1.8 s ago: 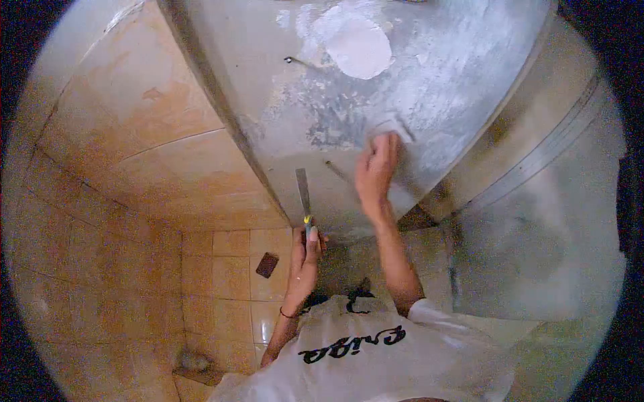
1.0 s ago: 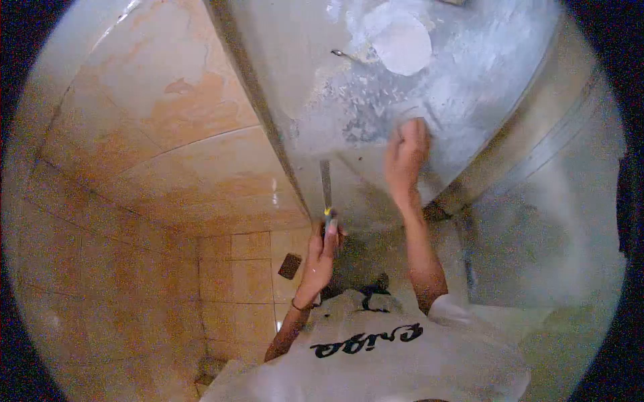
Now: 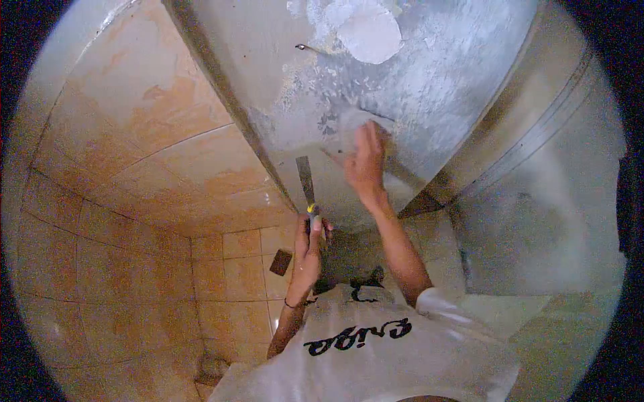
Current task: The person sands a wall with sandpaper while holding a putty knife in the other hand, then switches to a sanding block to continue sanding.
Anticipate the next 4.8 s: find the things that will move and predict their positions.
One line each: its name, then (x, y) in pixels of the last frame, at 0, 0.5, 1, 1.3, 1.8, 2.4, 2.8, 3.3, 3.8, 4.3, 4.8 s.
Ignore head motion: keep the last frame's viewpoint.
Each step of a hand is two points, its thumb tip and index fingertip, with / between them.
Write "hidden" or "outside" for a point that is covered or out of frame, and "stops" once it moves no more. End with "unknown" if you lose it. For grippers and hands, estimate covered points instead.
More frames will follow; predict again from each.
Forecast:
putty knife with grey and yellow handle: (311, 201) (299, 198) (293, 200) (283, 206) (282, 209) (286, 209) (290, 211) (289, 212) stops
folded red sandpaper with white backing: (362, 123) (368, 119) (325, 131) (316, 126) (337, 113) (291, 121) (293, 140) (325, 129) (296, 125) (291, 137) (287, 137)
left hand: (318, 222)/(322, 215) (306, 217)/(312, 214) (302, 221)/(305, 217) (292, 226)/(296, 226) (290, 227)/(292, 223) (295, 228)/(299, 226) (297, 230)/(300, 227) (297, 229)/(301, 226) (292, 232)/(295, 230) (292, 235)/(296, 232) (297, 234)/(300, 232)
right hand: (353, 145)/(360, 128) (344, 144)/(357, 123) (314, 158)/(315, 141) (305, 154)/(306, 134) (310, 143)/(315, 126) (293, 141)/(291, 120) (296, 155)/(291, 139) (315, 153)/(317, 135) (283, 157)/(282, 138) (291, 151)/(285, 138) (283, 149)/(279, 141)

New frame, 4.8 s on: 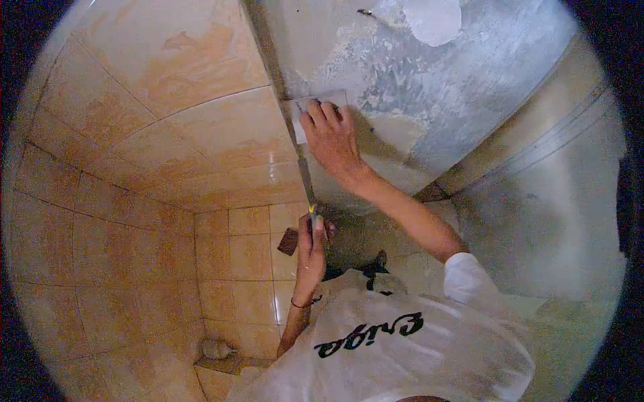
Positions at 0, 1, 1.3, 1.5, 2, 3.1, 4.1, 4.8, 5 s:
putty knife with grey and yellow handle: (311, 201) (320, 201) (321, 202) (325, 201) (324, 200) (317, 204) (329, 203) (351, 199) (352, 200)
folded red sandpaper with white backing: (316, 111) (308, 82) (306, 79) (312, 86) (307, 77) (326, 112) (356, 99) (371, 84) (378, 110)
left hand: (321, 221)/(324, 219) (328, 221)/(330, 218) (329, 221)/(331, 219) (332, 220)/(334, 215) (331, 219)/(333, 216) (326, 224)/(326, 220) (340, 223)/(340, 220) (360, 220)/(358, 219) (362, 220)/(361, 220)
right hand: (311, 124)/(306, 114) (299, 107)/(293, 93) (295, 101)/(291, 87) (298, 111)/(294, 98) (293, 105)/(288, 91) (320, 133)/(311, 118) (350, 122)/(346, 109) (361, 108)/(359, 93) (368, 132)/(367, 114)

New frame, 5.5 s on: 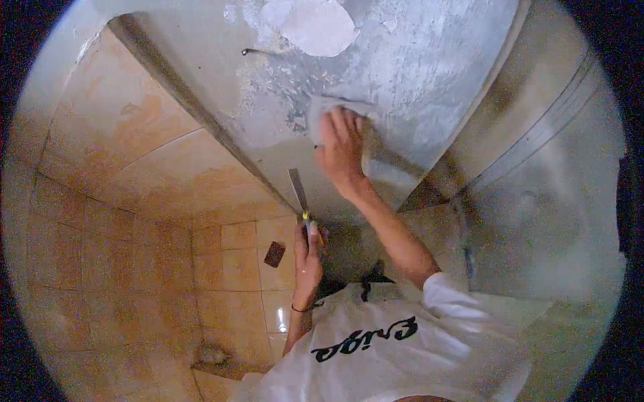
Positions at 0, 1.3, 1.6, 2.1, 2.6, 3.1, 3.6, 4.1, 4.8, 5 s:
putty knife with grey and yellow handle: (304, 208) (312, 195) (325, 190) (351, 187) (356, 192) (356, 191) (350, 190) (353, 185) (333, 185) (326, 186)
folded red sandpaper with white backing: (335, 114) (369, 124) (400, 120) (399, 130) (390, 152) (390, 146) (385, 161) (394, 154) (416, 128) (394, 116)
left hand: (314, 229)/(318, 227) (318, 217)/(322, 216) (332, 210)/(333, 211) (361, 207)/(361, 207) (364, 210)/(365, 213) (365, 211)/(365, 214) (359, 210)/(359, 209) (361, 206)/(362, 207) (337, 204)/(341, 208) (328, 205)/(332, 206)
right hand: (331, 138)/(333, 117) (351, 151)/(351, 132) (382, 144)/(387, 136) (381, 150)/(388, 133) (375, 171)/(380, 149) (373, 167)/(378, 151) (369, 175)/(374, 158) (386, 169)/(389, 164) (395, 141)/(400, 141) (373, 136)/(380, 135)

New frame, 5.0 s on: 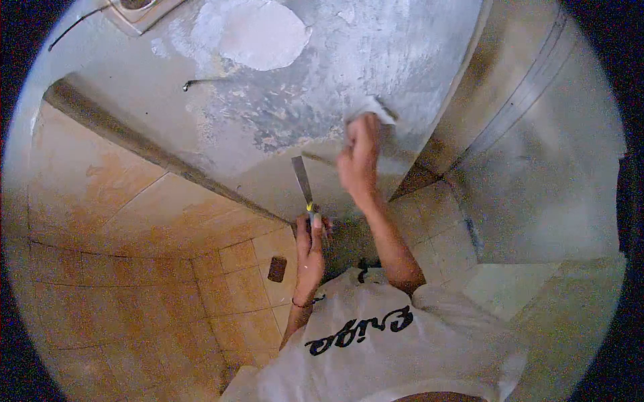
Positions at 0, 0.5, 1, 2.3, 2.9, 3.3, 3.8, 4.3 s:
putty knife with grey and yellow handle: (308, 199) (311, 202) (313, 204) (350, 186) (334, 196) (305, 211) (290, 215) (277, 219)
folded red sandpaper with white backing: (368, 115) (344, 117) (371, 117) (416, 108) (394, 101) (333, 98) (281, 109) (260, 114)
left hand: (315, 220)/(319, 218) (318, 222)/(323, 224) (317, 226)/(325, 228) (362, 204)/(362, 203) (349, 216)/(348, 214) (315, 234)/(316, 231) (298, 238)/(303, 234) (287, 242)/(293, 236)
right hand: (349, 140)/(356, 139) (325, 136)/(330, 132) (352, 121)/(353, 121) (413, 100)/(409, 110) (375, 98)/(372, 98) (310, 115)/(318, 112) (263, 125)/(271, 121) (245, 121)/(259, 123)

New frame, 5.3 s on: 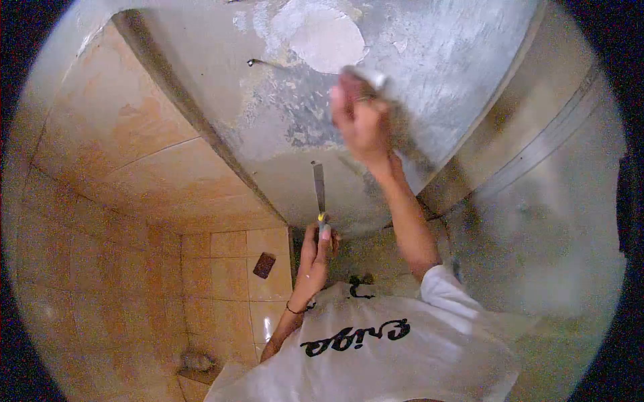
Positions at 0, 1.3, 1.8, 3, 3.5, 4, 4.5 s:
putty knife with grey and yellow handle: (322, 208) (292, 211) (306, 217) (380, 201) (369, 205) (354, 211) (341, 213)
folded red sandpaper with white backing: (356, 88) (302, 100) (375, 118) (467, 132) (452, 142) (429, 165) (409, 174)
left hand: (328, 232)/(332, 232) (295, 233)/(301, 230) (313, 238)/(318, 236) (387, 221)/(383, 222) (379, 224)/(369, 215) (361, 231)/(359, 231) (346, 235)/(345, 234)
right hand: (338, 87)/(346, 100) (281, 95)/(289, 114) (371, 106)/(362, 117) (476, 126)/(459, 134) (462, 137)/(447, 138) (441, 158)/(427, 157) (418, 170)/(411, 165)

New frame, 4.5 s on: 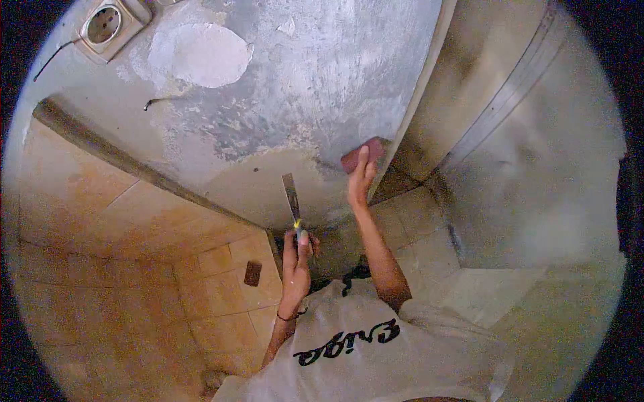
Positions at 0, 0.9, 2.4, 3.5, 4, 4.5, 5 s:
putty knife with grey and yellow handle: (296, 215) (281, 221) (295, 212) (319, 202) (331, 201) (329, 205) (316, 209)
folded red sandpaper with white backing: (362, 155) (339, 154) (335, 156) (375, 144) (381, 155) (378, 156) (358, 161)
left hand: (304, 237)/(307, 235) (288, 241)/(293, 238) (302, 229)/(305, 229) (325, 222)/(325, 222) (340, 219)/(341, 219) (337, 221)/(339, 226) (321, 226)/(324, 228)
right hand: (370, 149)/(364, 143) (340, 148)/(334, 167) (330, 154)/(328, 163) (373, 139)/(371, 145) (383, 148)/(383, 152) (385, 148)/(379, 147) (353, 159)/(356, 159)

